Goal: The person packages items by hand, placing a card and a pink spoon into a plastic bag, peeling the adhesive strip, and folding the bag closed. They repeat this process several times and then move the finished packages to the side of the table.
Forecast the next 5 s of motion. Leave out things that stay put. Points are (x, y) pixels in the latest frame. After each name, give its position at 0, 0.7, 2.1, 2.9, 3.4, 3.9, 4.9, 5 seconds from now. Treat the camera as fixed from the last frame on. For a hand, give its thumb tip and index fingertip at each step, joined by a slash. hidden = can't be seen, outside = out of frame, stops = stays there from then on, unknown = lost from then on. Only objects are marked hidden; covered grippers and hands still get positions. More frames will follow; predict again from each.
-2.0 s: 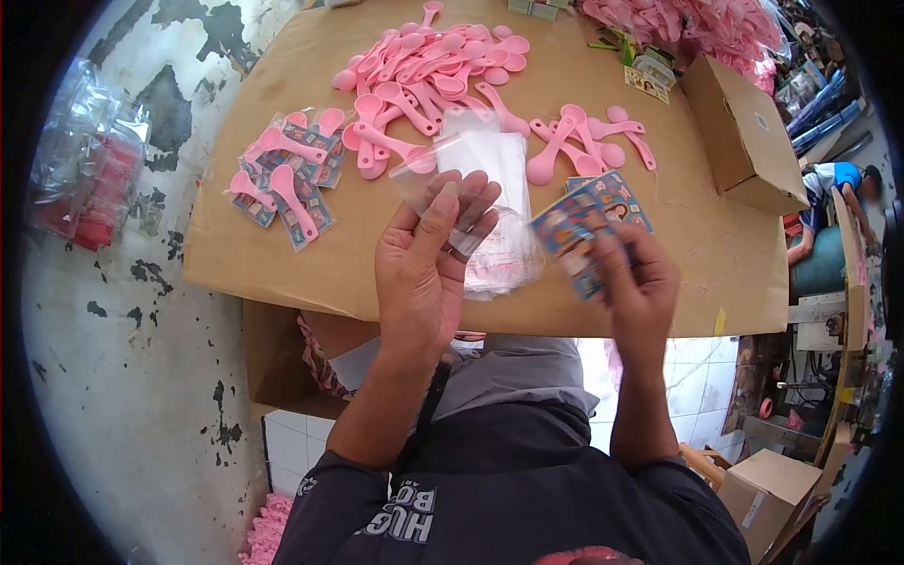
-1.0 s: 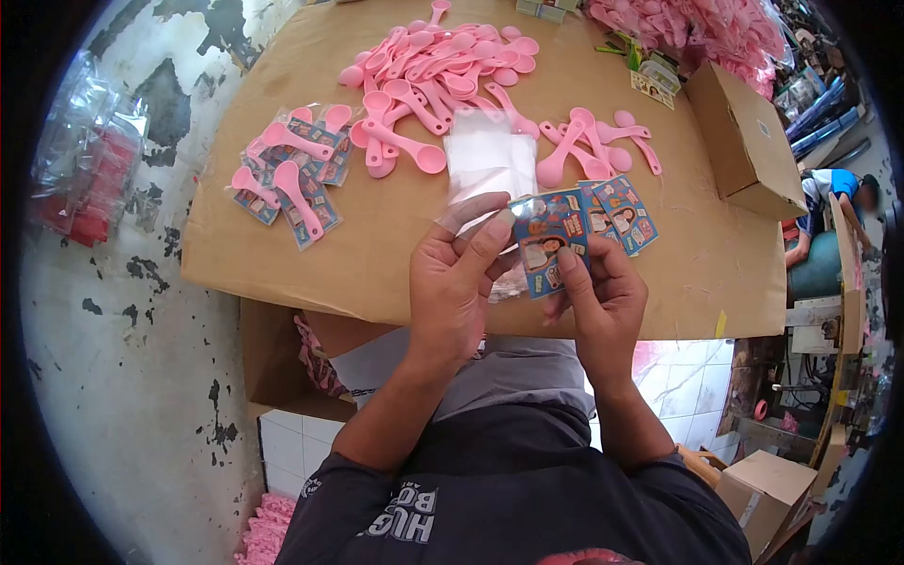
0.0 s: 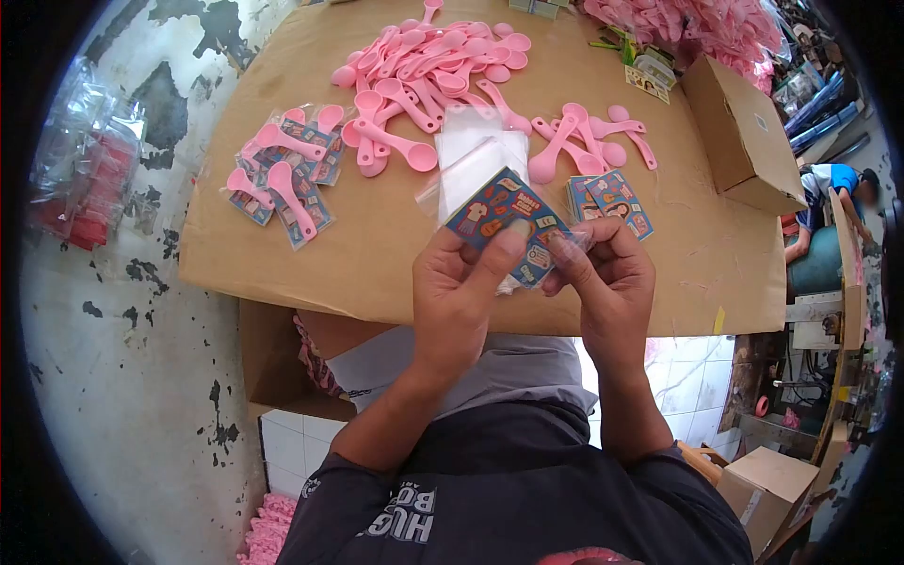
blue illustrated card: (508, 226) (497, 235) (370, 237) (374, 201) (458, 229) (452, 220) (446, 227) (463, 235)
clear plastic bag: (501, 219) (502, 238) (397, 249) (399, 210) (473, 241) (467, 243) (469, 260) (479, 275)
pink plastic spoon: (614, 127) (614, 127) (621, 126) (521, 262) (455, 230) (448, 219) (434, 220) (457, 231)
left hand: (507, 228)/(509, 193) (491, 228)/(473, 170) (330, 206)/(354, 176) (314, 198)/(351, 135) (404, 206)/(449, 161) (440, 197)/(471, 173) (419, 197)/(485, 181) (452, 205)/(513, 196)
right hand: (564, 241)/(569, 236) (536, 256)/(531, 235) (643, 124)/(639, 107) (574, 277)/(564, 264) (525, 281)/(533, 253) (520, 283)/(531, 240) (526, 249)/(513, 212) (518, 257)/(479, 231)

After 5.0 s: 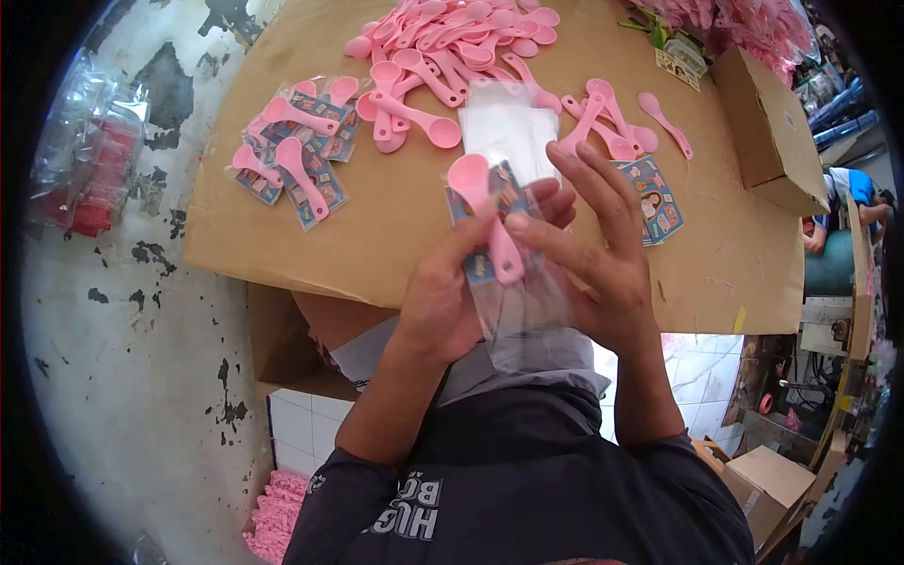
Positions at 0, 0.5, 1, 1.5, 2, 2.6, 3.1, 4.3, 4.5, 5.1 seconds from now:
blue illustrated card: (493, 222) (615, 257) (549, 291) (550, 315) (541, 306) (562, 318) (559, 312) (563, 281) (562, 278) (578, 276)
clear plastic bag: (508, 266) (588, 255) (552, 260) (552, 284) (551, 284) (566, 295) (569, 283) (564, 269) (561, 270) (576, 271)
pink plastic spoon: (487, 218) (621, 258) hidden hidden hidden hidden hidden hidden (568, 238) (577, 231)
left hand: (483, 188)/(547, 180) (533, 206)/(540, 160) (554, 246)/(543, 191) (563, 267)/(558, 199) (552, 263)/(538, 201) (574, 279)/(563, 207) (571, 268)/(557, 199) (551, 234)/(560, 218) (559, 236)/(567, 218) (564, 236)/(571, 208)
right hand: (550, 247)/(514, 219) (597, 288)/(606, 248) (591, 252)/(629, 181) (586, 215)/(593, 193) (688, 194)/(705, 177) (607, 217)/(620, 204) (638, 211)/(652, 185) (640, 238)/(633, 220) (596, 241)/(592, 225) (622, 242)/(614, 221)

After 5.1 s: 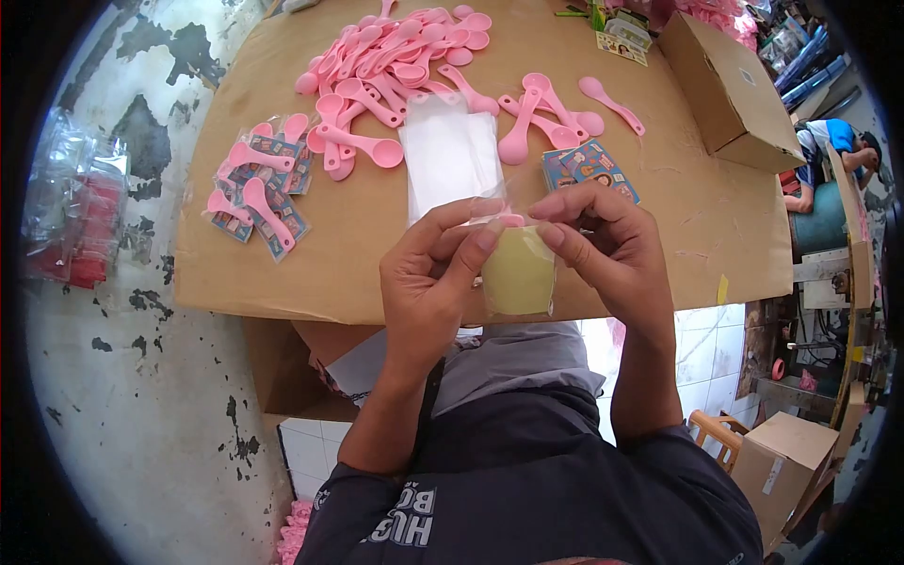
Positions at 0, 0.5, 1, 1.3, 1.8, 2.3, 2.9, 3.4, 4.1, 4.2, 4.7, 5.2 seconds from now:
blue illustrated card: (518, 270) (533, 285) (511, 294) (522, 288) (494, 266) (354, 233) (284, 165) stops
clear plastic bag: (518, 266) (533, 281) (511, 288) (522, 282) (491, 263) (356, 230) (281, 165) stops
pink plastic spoon: (513, 226) (522, 237) (505, 251) (513, 254) (479, 248) (344, 240) (278, 168) stops
blue illustrated card: (599, 171) (599, 171) (599, 171) (599, 171) (599, 171) (599, 171) (593, 177) (607, 182) (613, 185) stops
clear plastic bag: hidden hidden hidden hidden hidden hidden (454, 195) (442, 193) (345, 186) (337, 183) (362, 189) (381, 201)
left hand: (491, 232)/(498, 204) (482, 245)/(499, 236) (481, 277)/(476, 254) (508, 299)/(512, 268) (492, 286)/(481, 225) (340, 217)/(330, 174) (417, 192)/(396, 198) (409, 184)/(404, 191) (373, 178)/(366, 169) (373, 176)/(364, 162) (375, 178)/(369, 154) (377, 190)/(370, 164)
right hand: (552, 229)/(542, 209) (573, 236)/(559, 239) (529, 265)/(524, 244) (541, 270)/(559, 206) (521, 278)/(535, 258) (570, 224)/(579, 209) (601, 171)/(623, 158) (612, 178)/(617, 184) (626, 179)/(622, 193) (625, 181)/(623, 193) stops

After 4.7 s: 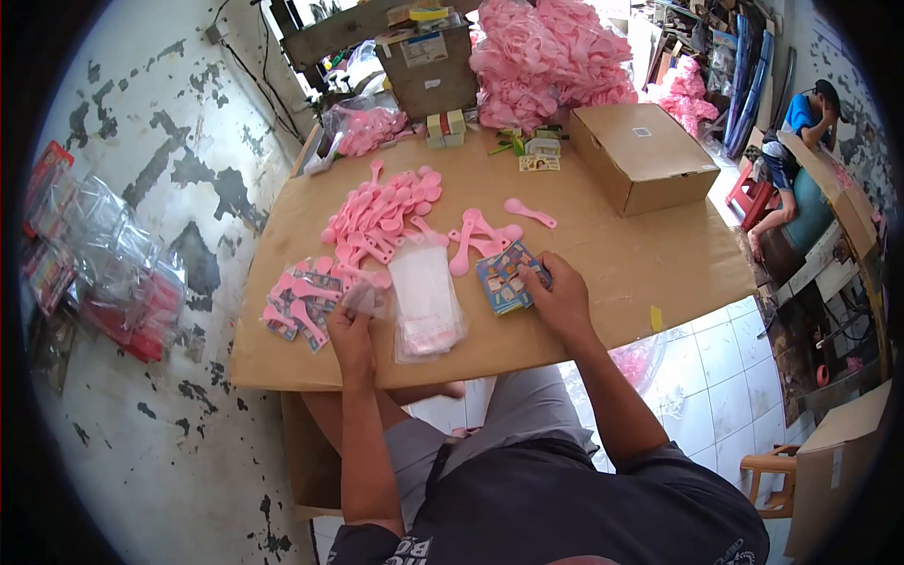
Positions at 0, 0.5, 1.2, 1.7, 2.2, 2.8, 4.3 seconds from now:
blue illustrated card: (520, 271) (519, 272) (524, 258) (524, 259) (524, 260) (535, 254) (445, 301)
clear plastic bag: (363, 298) (375, 306) (357, 305) (358, 314) (321, 311) (324, 313) (392, 311)
left hand: (371, 292)/(366, 279) (373, 300)/(368, 285) (362, 297)/(357, 290) (352, 304)/(352, 292) (326, 308)/(330, 291) (326, 307)/(330, 291) (369, 308)/(378, 290)
right hand: (524, 265)/(535, 270) (523, 266)/(535, 270) (536, 252)/(539, 260) (533, 252)/(536, 260) (537, 253)/(537, 263) (544, 246)/(543, 255) (457, 307)/(456, 302)

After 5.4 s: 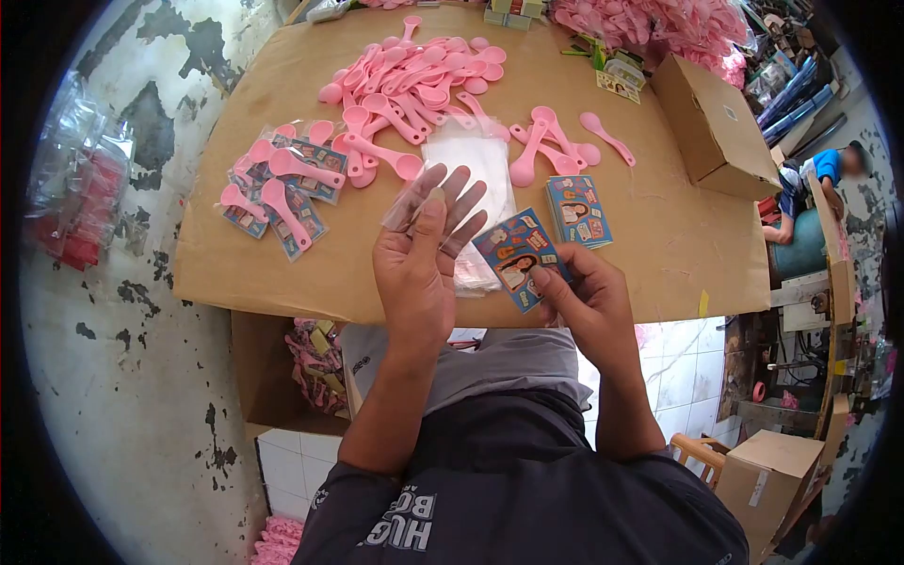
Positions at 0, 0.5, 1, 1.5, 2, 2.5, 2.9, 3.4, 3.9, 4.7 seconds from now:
blue illustrated card: (523, 260) (500, 270) (486, 233) (460, 264) (443, 258) (368, 251) (367, 264) (368, 256) (340, 246) (429, 268)
clear plastic bag: (431, 215) (453, 224) (481, 230) (470, 271) (452, 274) (389, 263) (393, 276) (392, 267) (370, 254) (448, 285)
pink plastic spoon: (609, 138) (609, 138) (609, 138) (609, 138) (609, 138) (609, 138) (618, 137) (632, 168) (564, 261) (448, 275)
left hand: (432, 196)/(440, 165) (455, 215)/(468, 183) (489, 230)/(498, 200) (458, 227)/(427, 156) (454, 249)/(456, 185) (349, 212)/(367, 188) (347, 230)/(367, 202) (353, 220)/(366, 191) (302, 228)/(320, 179) (397, 232)/(429, 201)
right hand: (537, 270)/(532, 265) (516, 275)/(511, 272) (525, 253)/(523, 240) (497, 278)/(491, 272) (468, 291)/(480, 271) (574, 226)/(578, 211) (627, 142)/(627, 130) (644, 170)/(643, 168) (577, 277)/(567, 252) (509, 314)/(509, 286)

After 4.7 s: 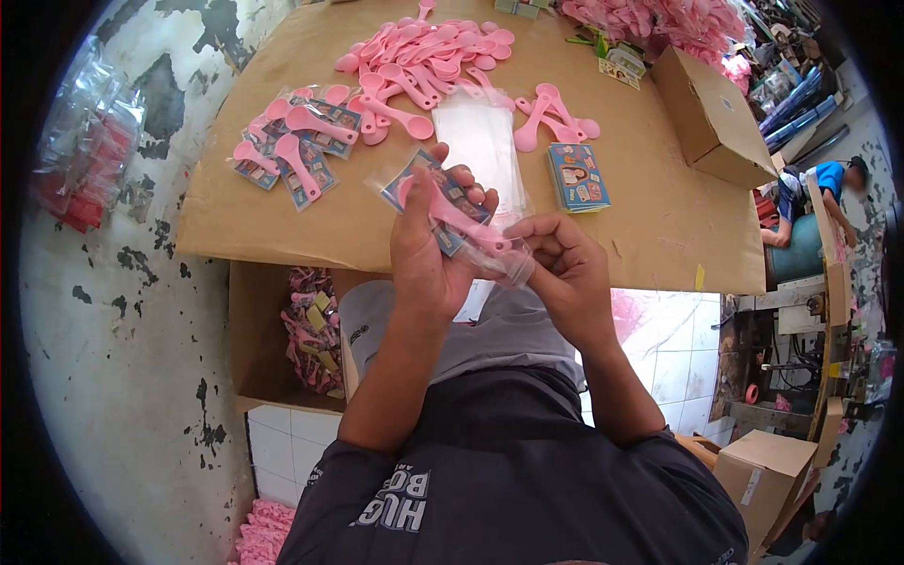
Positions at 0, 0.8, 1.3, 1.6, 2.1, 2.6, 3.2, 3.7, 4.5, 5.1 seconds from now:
blue illustrated card: (438, 205) (440, 204) (471, 214) (543, 222) (493, 250) (514, 268) (502, 277) (486, 251) (509, 265) (504, 265)
clear plastic bag: (455, 222) (450, 219) (485, 244) (529, 226) (499, 224) (519, 245) (513, 258) (488, 243) (510, 261) (504, 259)
pink plastic spoon: (455, 216) (434, 195) (469, 206) (578, 202) (554, 222) (532, 239) (517, 248) (494, 215) (508, 231) (505, 228)
left hand: (411, 167)/(441, 145) (435, 172)/(452, 154) (454, 168)/(498, 160) (442, 165)/(491, 151) (501, 209)/(495, 170) (523, 242)/(520, 179) (514, 250)/(509, 202) (486, 215)/(489, 197) (467, 236)/(478, 223) (475, 243)/(467, 227)
right hand: (512, 254)/(513, 228) (492, 256)/(496, 224) (526, 228)/(503, 210) (537, 236)/(538, 197) (556, 201)/(586, 151) (553, 191)/(551, 165) (642, 156)/(647, 150) (545, 219)/(537, 209) (554, 233)/(542, 234) (551, 245)/(541, 238)

